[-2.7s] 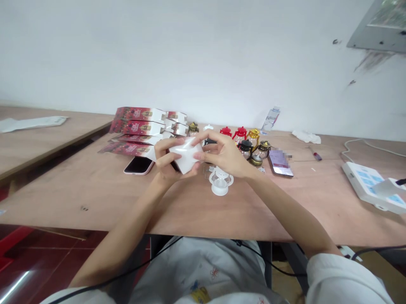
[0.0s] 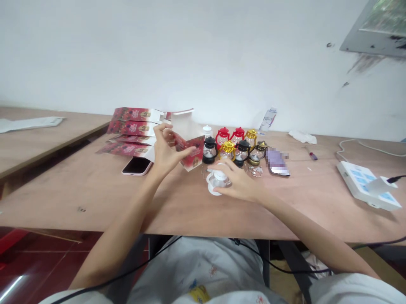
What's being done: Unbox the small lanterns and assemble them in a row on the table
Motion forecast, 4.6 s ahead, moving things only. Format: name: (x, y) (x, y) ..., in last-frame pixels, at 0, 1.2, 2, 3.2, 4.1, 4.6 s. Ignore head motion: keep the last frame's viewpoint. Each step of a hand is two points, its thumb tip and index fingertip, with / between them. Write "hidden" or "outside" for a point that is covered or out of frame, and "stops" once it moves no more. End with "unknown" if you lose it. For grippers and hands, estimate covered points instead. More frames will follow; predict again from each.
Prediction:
red printed lantern box: (190, 150) (205, 168) (208, 167) (206, 164) (209, 168) (209, 169)
small white lantern: (218, 181) (211, 141) (210, 149) (211, 146) (213, 145) (212, 141)
left hand: (195, 149)/(173, 127) (211, 166)/(195, 146) (212, 165)/(207, 145) (209, 164)/(208, 160) (212, 166)/(209, 153) (213, 166)/(204, 149)
right hand: (215, 188)/(208, 168) (201, 148)/(210, 132) (214, 134)/(206, 135) (207, 141)/(208, 136) (215, 131)/(207, 130) (201, 137)/(200, 130)

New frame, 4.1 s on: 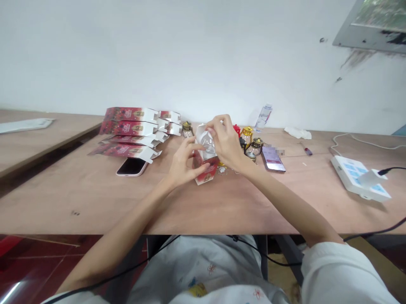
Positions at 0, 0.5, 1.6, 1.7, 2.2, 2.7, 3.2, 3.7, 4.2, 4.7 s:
red printed lantern box: (205, 166) (205, 167) (204, 171) (205, 172) (210, 175) (212, 176) (211, 175) (219, 94) (196, 115) (194, 115)
left hand: (207, 164)/(205, 151) (209, 164)/(199, 148) (206, 161)/(189, 142) (205, 162)/(190, 142) (211, 174)/(212, 153) (213, 174)/(208, 155) (212, 171)/(197, 147) (165, 132)/(163, 131) (167, 141)/(161, 138) (180, 147)/(177, 143)
right hand: (210, 128)/(202, 129) (195, 136)/(194, 129) (210, 144)/(204, 145) (215, 144)/(204, 146) (219, 156)/(225, 139) (226, 151)/(221, 145) (216, 171)/(216, 161) (226, 99)/(235, 78) (194, 117)/(195, 106) (194, 116)/(194, 116)

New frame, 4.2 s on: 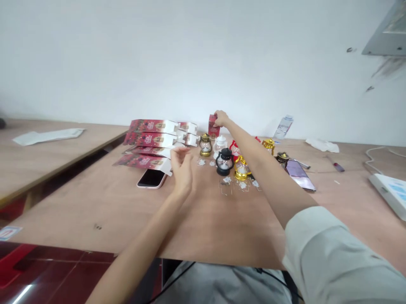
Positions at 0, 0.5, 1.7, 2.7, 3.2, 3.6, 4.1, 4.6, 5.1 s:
red printed lantern box: (214, 126) (215, 127) (222, 128) stops
small black lantern: (224, 162) (224, 162) (252, 179) (246, 183) (244, 186) (244, 189) (243, 191) (244, 188) (242, 188)
left hand: (190, 154)/(185, 151) (202, 160)/(199, 156) (232, 177)/(236, 174) (224, 181)/(223, 181) (224, 178)/(223, 181) (243, 187)/(244, 187) (248, 194)/(249, 190) (224, 181)/(226, 182) (231, 174)/(231, 173)
right hand: (212, 127)/(213, 117) (215, 127)/(214, 127) (240, 189)/(245, 171) (239, 197)/(240, 178) (239, 199)/(239, 180) (242, 197)/(239, 182) stops

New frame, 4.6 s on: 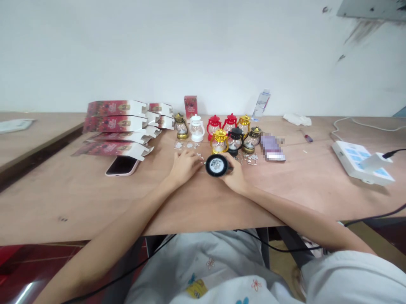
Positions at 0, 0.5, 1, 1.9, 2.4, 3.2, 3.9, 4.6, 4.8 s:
small white battery cover: hidden hidden hidden hidden hidden hidden (198, 156) (198, 146) (195, 145)
left hand: (200, 162)/(202, 163) (199, 153)/(201, 152) (213, 164)/(214, 162) (201, 154)/(201, 157) (213, 161)/(214, 162) (219, 166)/(216, 156) (198, 157)/(199, 153) (200, 146)/(196, 148) (199, 146)/(202, 148)

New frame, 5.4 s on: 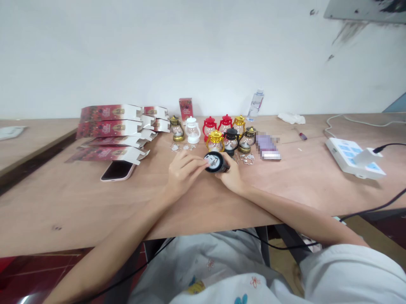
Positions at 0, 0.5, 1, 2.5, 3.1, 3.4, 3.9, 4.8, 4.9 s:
left hand: (207, 166)/(209, 164) (206, 168)/(214, 164) (207, 168)/(214, 166) (211, 171)/(216, 164) (212, 172)/(213, 159) (213, 173)/(211, 161) (202, 162)/(203, 150) (198, 157)/(197, 158) (197, 151)/(195, 152)

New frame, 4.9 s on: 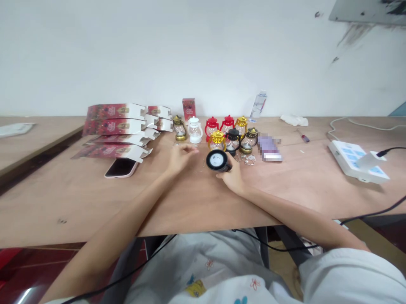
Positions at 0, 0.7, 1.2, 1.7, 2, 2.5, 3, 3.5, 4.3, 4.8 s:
small black lantern: (218, 160) (215, 165) (215, 166) (215, 165) (214, 165) (208, 157) (218, 152) (216, 161) (215, 165) (208, 173)
small white battery cover: (216, 160) (213, 165) (212, 166) (212, 165) (210, 165) hidden hidden hidden hidden hidden
left hand: (198, 151)/(196, 152) (213, 162)/(212, 164) (214, 163)/(212, 164) (216, 165)/(211, 165) (215, 166)/(200, 164) (194, 144)/(198, 148) (206, 155)/(208, 161) (202, 171)/(200, 173) (181, 142)/(178, 146) (196, 143)/(188, 148)
right hand: (218, 172)/(216, 158) (218, 174)/(212, 159) (218, 174)/(211, 160) (219, 173)/(211, 160) (219, 172)/(212, 160) (209, 170)/(217, 154) (223, 153)/(219, 145) (219, 152)/(211, 148) (215, 157)/(210, 155) (204, 171)/(205, 166)

